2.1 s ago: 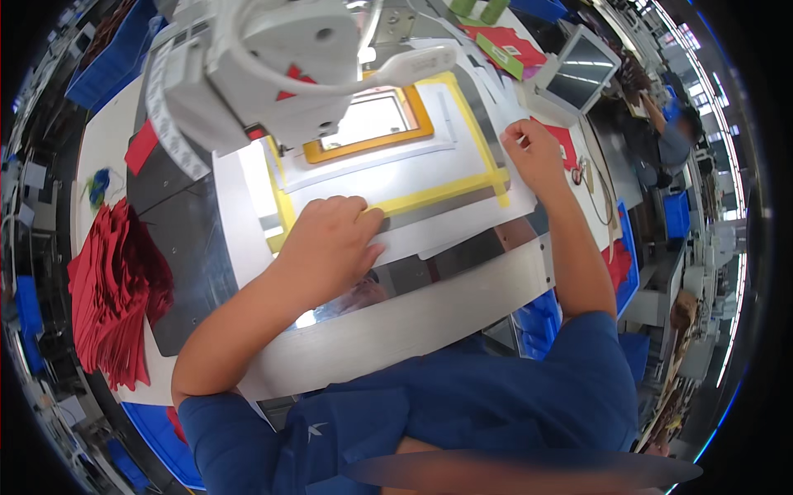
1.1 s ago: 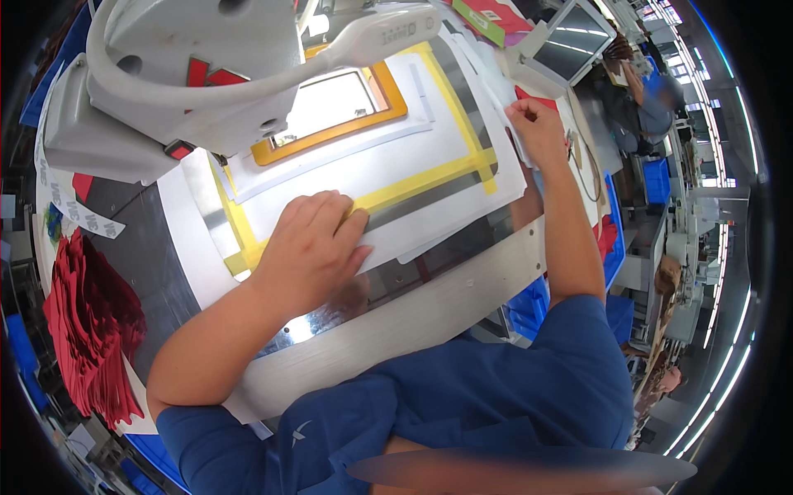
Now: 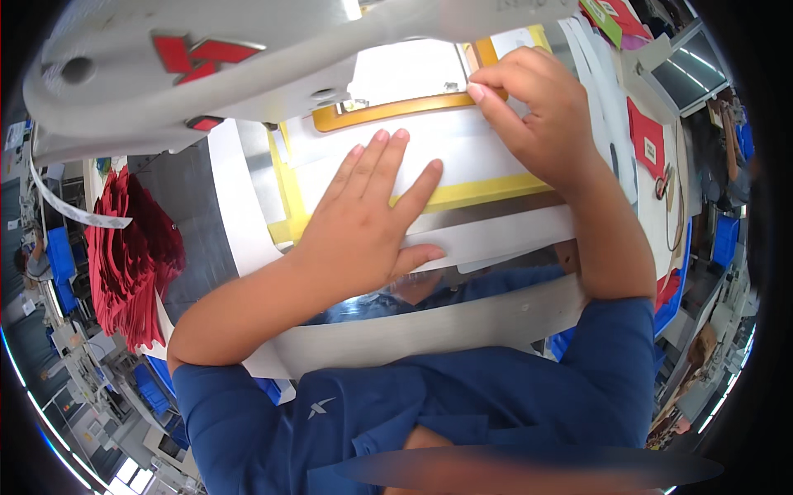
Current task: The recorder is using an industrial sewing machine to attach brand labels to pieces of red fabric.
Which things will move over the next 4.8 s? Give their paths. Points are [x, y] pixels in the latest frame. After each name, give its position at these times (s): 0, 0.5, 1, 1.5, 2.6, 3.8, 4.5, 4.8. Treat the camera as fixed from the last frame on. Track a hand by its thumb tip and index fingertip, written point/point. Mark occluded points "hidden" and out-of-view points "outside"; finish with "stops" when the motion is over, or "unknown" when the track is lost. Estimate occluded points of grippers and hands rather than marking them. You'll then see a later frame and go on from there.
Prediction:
large red fabric panel: hidden hidden hidden hidden hidden [82, 223] [224, 176] [225, 178]
left hand: [431, 253]/[440, 171] [457, 231]/[458, 143] [461, 221]/[458, 134] [465, 217]/[464, 125] [69, 279]/[64, 274] [78, 253]/[73, 244] [312, 277]/[261, 213] [313, 282]/[263, 216]
right hand: [480, 91]/[482, 87] [485, 86]/[490, 82] [497, 87]/[484, 67] [477, 112]/[462, 87] [484, 130]/[457, 91] [483, 149]/[474, 102] [374, 229]/[344, 196] [350, 222]/[340, 191]

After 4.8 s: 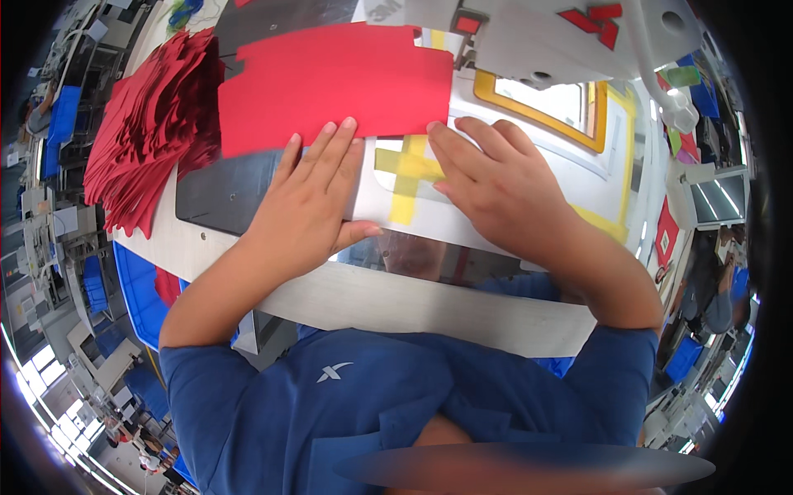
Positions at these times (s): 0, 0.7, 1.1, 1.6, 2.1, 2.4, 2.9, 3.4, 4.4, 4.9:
large red fabric panel: [337, 87] [363, 82] [370, 78] [521, 92] [524, 105] [524, 106] [517, 110] [522, 95] [529, 95] [511, 80]
small red fabric piece with white brand label: [667, 233] [667, 233] [667, 233] [667, 233] [667, 233] [667, 233] [667, 233] [667, 233] [667, 233] [661, 216]
left hand: [366, 229]/[352, 142] [363, 215]/[327, 128] [348, 198]/[310, 125] [426, 184]/[408, 97] [421, 196]/[448, 127] [437, 210]/[454, 130] [449, 218]/[466, 138] [442, 208]/[459, 129] [450, 183]/[460, 106] [425, 128]/[432, 65]
right hand: [446, 185]/[449, 154] [465, 192]/[464, 149] [485, 164]/[486, 155] [590, 193]/[597, 176] [587, 205]/[595, 191] [578, 210]/[591, 203] [585, 214]/[596, 204] [581, 200]/[593, 195] [581, 203]/[594, 203] [652, 212]/[655, 199]

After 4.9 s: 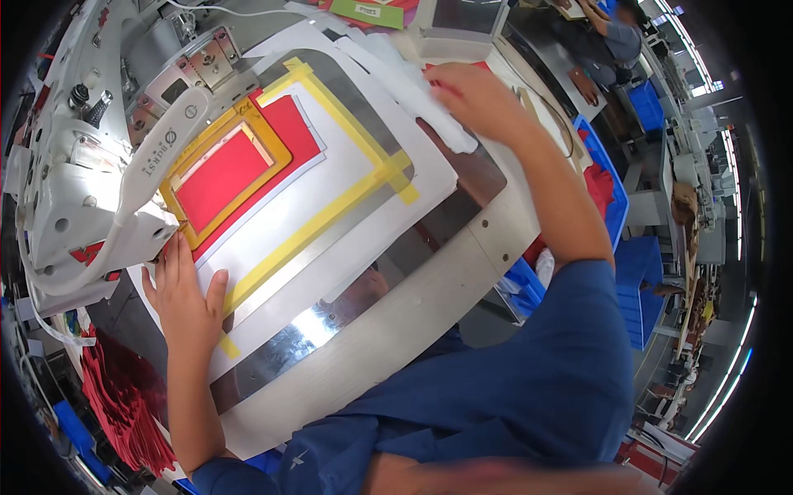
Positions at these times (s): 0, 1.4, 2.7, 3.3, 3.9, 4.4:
large red fabric panel: [229, 173] [243, 223] stops
small red fabric piece with white brand label: [449, 84] [218, 195] [206, 201] stops
left hand: [215, 273]/[179, 236] [243, 263]/[217, 234] [233, 269]/[200, 231] [245, 277]/[203, 227] [236, 264]/[201, 227] [243, 266]/[203, 228]
right hand: [436, 94]/[429, 81] [232, 160]/[222, 159] [220, 188]/[211, 194] [208, 188]/[201, 186] [213, 185]/[195, 187] [220, 186]/[199, 193]

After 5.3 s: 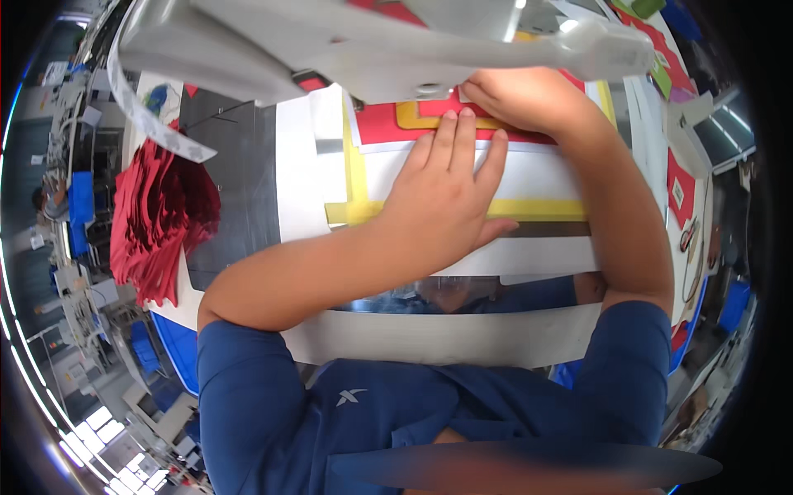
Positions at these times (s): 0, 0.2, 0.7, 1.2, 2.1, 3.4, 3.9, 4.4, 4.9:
small red fabric piece with white brand label: [449, 103] [451, 101] [452, 97] [456, 101] [483, 104] [482, 136] [475, 144] [475, 142] [501, 135]
left hand: [502, 221]/[500, 137] [501, 220]/[498, 137] [504, 219]/[501, 136] [504, 229]/[499, 141] [503, 229]/[499, 138] [478, 272]/[495, 194] [465, 245]/[477, 162] [451, 248]/[470, 157] [495, 175]/[506, 112]
right hand: [472, 94]/[444, 87] [476, 82]/[472, 81] [476, 80]/[472, 74] [475, 83]/[475, 72] [488, 86]/[485, 75] [545, 121]/[528, 99] [539, 144]/[538, 115] [534, 146]/[535, 118] [555, 124]/[554, 96]

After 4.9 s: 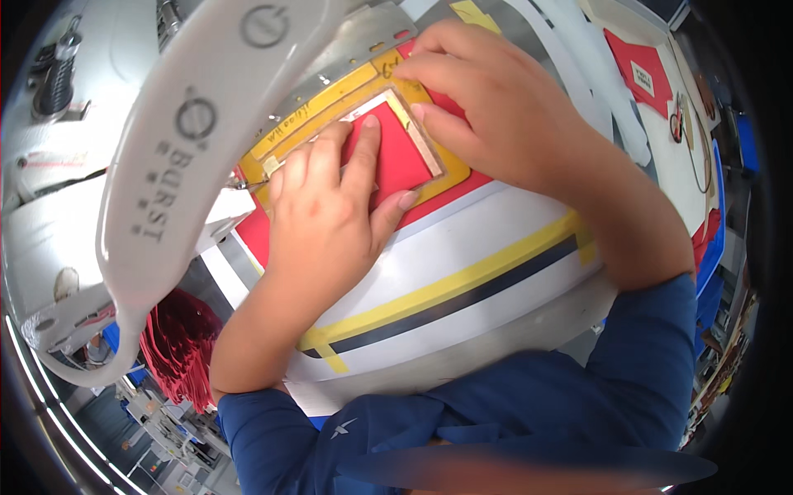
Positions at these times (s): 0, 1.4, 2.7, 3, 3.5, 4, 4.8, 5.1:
large red fabric panel: [428, 207] [428, 207] [428, 207] [428, 207] [428, 194] [388, 217] [381, 213] [382, 131]
small red fabric piece with white brand label: [382, 151] [416, 172] [378, 161] [373, 165] [352, 175] [311, 203] [298, 216] [301, 215]
left hand: [399, 194]/[372, 124] [423, 212]/[391, 144] [395, 244]/[346, 177] [391, 256]/[356, 185] [378, 261]/[340, 193] [336, 285]/[301, 215] [317, 251]/[282, 191] [326, 238]/[294, 175]
right hand: [429, 104]/[412, 71] [434, 156]/[410, 123] [438, 135]/[414, 100] [435, 137]/[410, 108] [404, 149]/[374, 121] [355, 175]/[331, 147] [353, 219]/[331, 193] [359, 248]/[336, 226]

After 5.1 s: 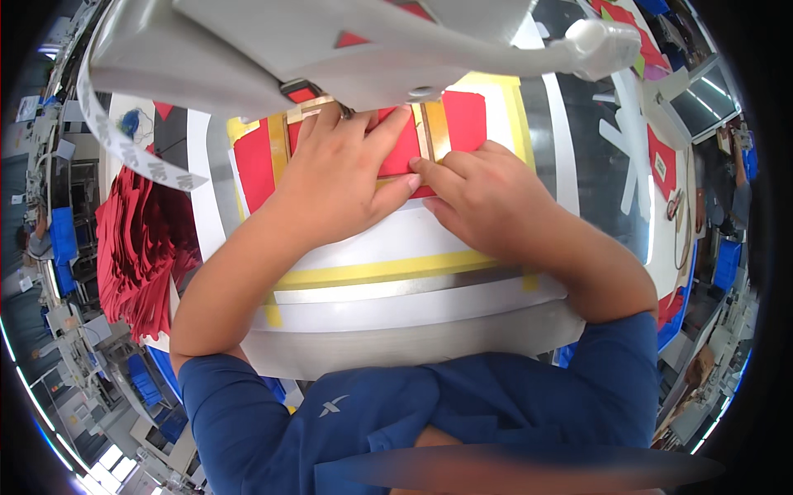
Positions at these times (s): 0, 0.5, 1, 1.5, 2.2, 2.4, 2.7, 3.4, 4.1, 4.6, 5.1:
large red fabric panel: [461, 121] [459, 120] [404, 194] [390, 195] [380, 198] [379, 192] [380, 177] [442, 72] [433, 86] [410, 126] [410, 126]
small red fabric piece with white brand label: [394, 148] [396, 149] [376, 132] [385, 146] [391, 148] [391, 144] [396, 129] [404, 82] [378, 102] [397, 89] [397, 89]
left hand: [405, 180]/[405, 111] [396, 192]/[401, 105] [382, 204]/[393, 144] [373, 188]/[387, 129] [364, 173]/[382, 131] [364, 167]/[382, 128] [350, 148]/[371, 117] [352, 94]/[374, 70] [332, 116]/[335, 97] [249, 102]/[242, 92] [311, 88]/[312, 72]
right hand: [435, 200]/[426, 171] [437, 203]/[434, 191] [450, 188]/[431, 167] [445, 192]/[434, 180] [439, 197]/[433, 189] [435, 192]/[428, 184] [432, 185]/[414, 162] [436, 170]/[425, 145] [449, 187]/[428, 151] [442, 230]/[423, 198] [432, 221]/[426, 203]

